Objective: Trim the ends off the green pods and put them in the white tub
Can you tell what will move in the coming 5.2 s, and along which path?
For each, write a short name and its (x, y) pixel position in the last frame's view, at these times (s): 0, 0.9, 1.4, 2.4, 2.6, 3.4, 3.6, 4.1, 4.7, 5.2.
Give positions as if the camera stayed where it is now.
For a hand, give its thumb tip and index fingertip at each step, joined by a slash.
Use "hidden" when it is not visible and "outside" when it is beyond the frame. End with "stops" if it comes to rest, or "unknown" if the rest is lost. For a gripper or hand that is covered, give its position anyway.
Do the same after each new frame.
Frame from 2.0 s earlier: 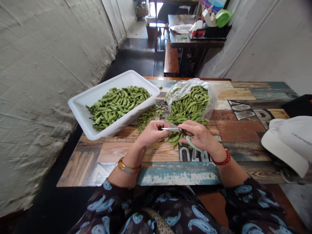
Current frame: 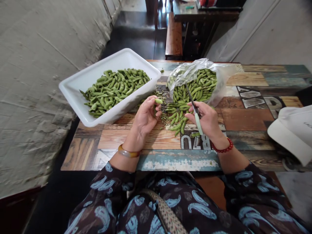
scissors with pale green handles: (195, 110) (191, 112) (186, 115) (184, 118) (184, 118) (182, 114) (183, 114) (184, 114) (195, 109) (191, 111)
green pod: hidden (168, 114) (167, 112) (165, 112) (164, 113) (170, 108) (169, 110) (172, 111) (160, 112) hidden
left hand: (157, 101)/(156, 100) (173, 116)/(172, 116) (176, 115)/(173, 115) (176, 115)/(175, 116) (175, 115)/(174, 116) (171, 109)/(170, 108) (175, 111)/(173, 111) (176, 112)/(176, 113) (168, 103)/(167, 108) (174, 123)/(172, 124)
right hand: (184, 115)/(187, 106) (181, 118)/(184, 108) (178, 127)/(180, 113) (177, 129)/(179, 116) (177, 129)/(178, 116) (177, 125)/(178, 112) (178, 124)/(179, 112) (177, 126)/(179, 112) (184, 116)/(186, 106) (182, 118)/(184, 107)

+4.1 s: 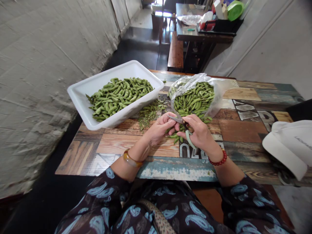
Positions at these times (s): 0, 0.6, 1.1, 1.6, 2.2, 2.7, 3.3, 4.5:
scissors with pale green handles: (184, 123) (194, 118) (191, 120) (189, 122) (185, 125) (185, 126) (185, 123) (192, 121)
green pod: (173, 120) (162, 119) hidden hidden hidden hidden hidden hidden
green pod: hidden hidden (174, 128) (167, 119) (167, 120) (168, 121) (172, 117) hidden
left hand: (177, 120)/(177, 121) (170, 112)/(169, 116) (174, 131)/(172, 131) (176, 121)/(171, 121) (177, 124)/(178, 122) (178, 124)/(172, 125) (176, 119)/(169, 118) (178, 139)/(176, 137)
right hand: (178, 134)/(180, 121) (184, 124)/(187, 115) (183, 126)/(185, 116) (180, 131)/(183, 119) (179, 136)/(180, 123) (180, 134)/(180, 124) (178, 134)/(180, 121) (183, 126)/(185, 117)

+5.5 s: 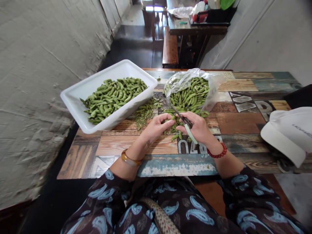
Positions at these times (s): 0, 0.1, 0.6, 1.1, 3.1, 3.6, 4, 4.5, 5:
scissors with pale green handles: (184, 120) (184, 119) (181, 121) (183, 119) (197, 111) (195, 113) (195, 112) (189, 115) (182, 120)
green pod: (170, 119) (170, 117) (166, 119) (166, 113) hidden hidden hidden hidden hidden
left hand: (176, 122)/(172, 125) (173, 119)/(170, 123) (175, 121)/(176, 122) (171, 116)/(168, 119) (143, 95)/(143, 92) (171, 116)/(172, 115) (172, 117)/(174, 112) (170, 115)/(170, 118) (172, 119)/(175, 120)
right hand: (176, 128)/(177, 117) (176, 129)/(178, 117) (175, 135)/(176, 120) (176, 130)/(177, 119) (187, 116)/(189, 108) (186, 116)/(187, 108) (186, 116)/(188, 108) (181, 122)/(183, 112) (178, 130)/(177, 118)

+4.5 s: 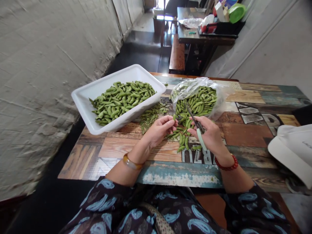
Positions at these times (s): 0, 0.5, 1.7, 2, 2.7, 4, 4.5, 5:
scissors with pale green handles: (195, 123) (188, 127) (186, 130) (189, 127) (186, 128) (192, 125) (188, 127) (186, 130)
green pod: (175, 118) (173, 123) (170, 126) (170, 123) (170, 120) hidden hidden hidden
green pod: hidden hidden hidden hidden hidden (174, 132) (171, 121) (170, 125)
left hand: (177, 122)/(176, 124) (179, 126)/(182, 127) (180, 127)/(182, 128) (177, 126)/(176, 125) (172, 120)/(168, 121) (174, 133)/(175, 133) (177, 124)/(175, 123) (180, 127)/(180, 128)
right hand: (187, 129)/(189, 120) (183, 137)/(183, 125) (182, 139)/(181, 128) (183, 134)/(184, 124) (180, 138)/(181, 125) (184, 130)/(186, 121) (182, 136)/(184, 124) (180, 140)/(180, 128)

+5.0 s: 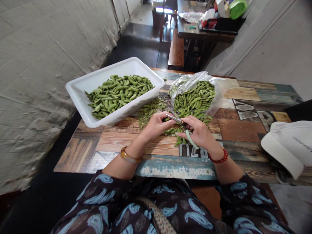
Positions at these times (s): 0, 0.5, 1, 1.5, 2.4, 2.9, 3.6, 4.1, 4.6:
scissors with pale green handles: (184, 124) (184, 125) (186, 120) (184, 122) (183, 123) (186, 123) (190, 120) (190, 120) (184, 123)
green pod: hidden hidden hidden hidden hidden hidden (172, 129) (167, 118) (168, 117)
left hand: (178, 122)/(178, 123) (176, 122)/(174, 122) (169, 113)/(165, 113) (173, 116)/(168, 114) (179, 119)/(179, 123) (174, 114)/(176, 116) (171, 130)/(170, 130) (173, 119)/(169, 120) (175, 119)/(174, 117)
right hand: (177, 134)/(178, 122) (179, 133)/(179, 123) (180, 129)/(182, 118) (179, 132)/(180, 120) (178, 133)/(179, 122) (180, 129)/(181, 118) (182, 124)/(184, 115) (182, 124)/(184, 115) (178, 132)/(178, 118)

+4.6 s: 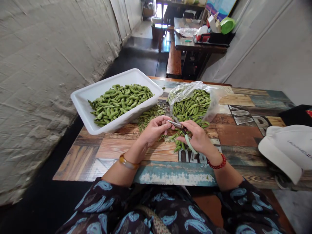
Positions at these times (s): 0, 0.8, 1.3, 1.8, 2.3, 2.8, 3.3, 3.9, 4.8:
scissors with pale green handles: (183, 129) (182, 130) (184, 126) (181, 128) (181, 129) (181, 130) (193, 121) (191, 124) (184, 129)
left hand: (174, 125)/(173, 123) (176, 128)/(175, 127) (171, 122)/(166, 121) (174, 126)/(174, 124) (176, 127)/(173, 126) (175, 127)/(173, 127) (174, 123)/(172, 127) (175, 127)/(174, 129) (175, 122)/(171, 124)
right hand: (178, 138)/(177, 124) (177, 139)/(176, 128) (178, 136)/(180, 123) (177, 137)/(177, 125) (177, 138)/(176, 125) (177, 139)/(176, 127) (185, 128)/(187, 117) (183, 129)/(185, 119) (178, 137)/(179, 125)

